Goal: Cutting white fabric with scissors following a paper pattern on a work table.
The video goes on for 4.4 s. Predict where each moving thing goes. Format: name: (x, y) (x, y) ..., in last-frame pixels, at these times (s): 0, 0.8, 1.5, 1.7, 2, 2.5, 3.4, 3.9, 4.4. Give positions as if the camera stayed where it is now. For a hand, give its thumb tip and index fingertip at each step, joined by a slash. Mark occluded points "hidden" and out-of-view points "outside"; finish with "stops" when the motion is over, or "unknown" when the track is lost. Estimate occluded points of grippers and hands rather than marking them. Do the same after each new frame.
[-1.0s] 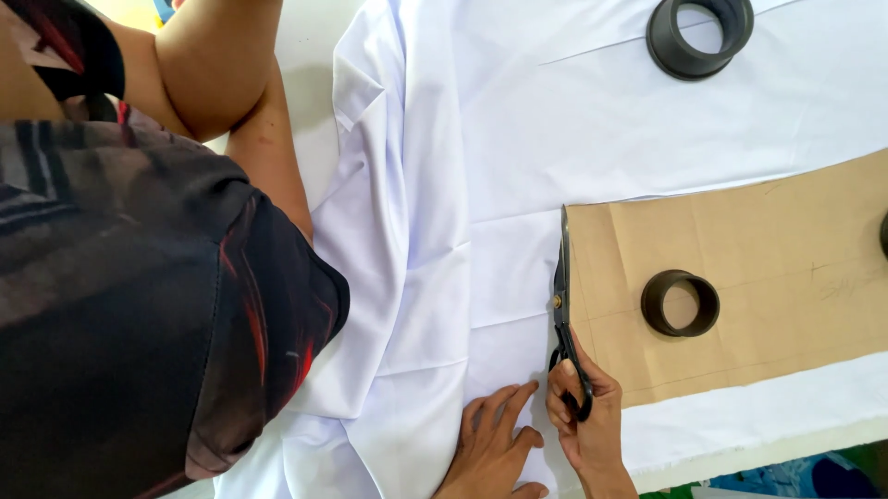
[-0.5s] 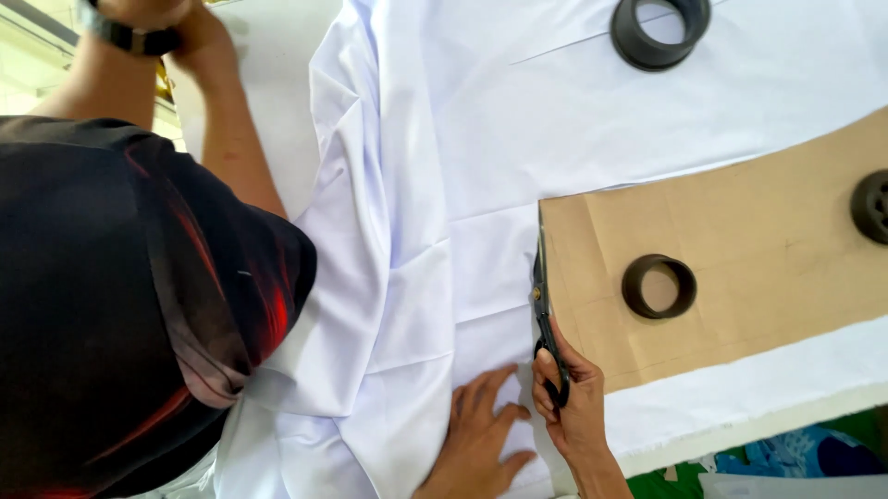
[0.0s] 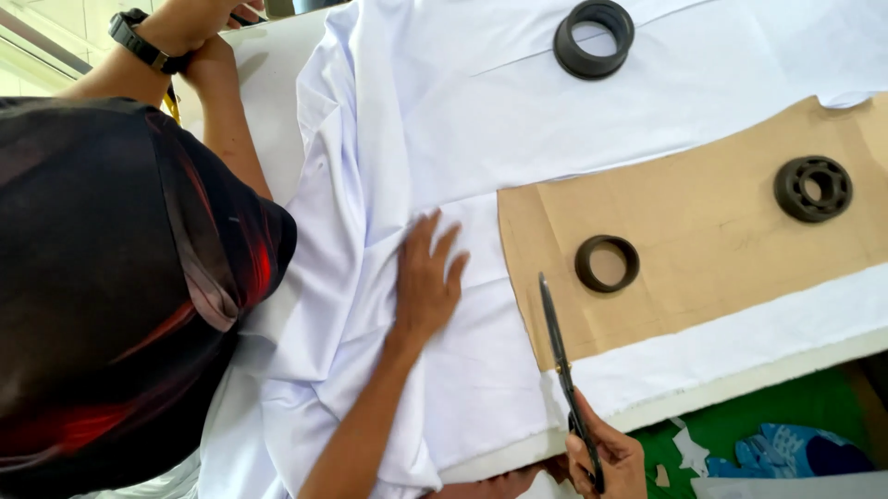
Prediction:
black-handled tailor's scissors: (565, 377) (707, 450) outside outside outside outside outside outside outside
left hand: (462, 256)/(458, 228) (443, 233)/(439, 207) (579, 295)/(582, 280) (646, 312)/(647, 299) (705, 309)/(707, 297) (755, 286)/(757, 271) (768, 243)/(764, 230) (758, 234)/(739, 222) (755, 227)/(728, 213)
right hand: (566, 437)/(576, 391) (664, 497)/(682, 451) outside outside outside outside outside outside outside

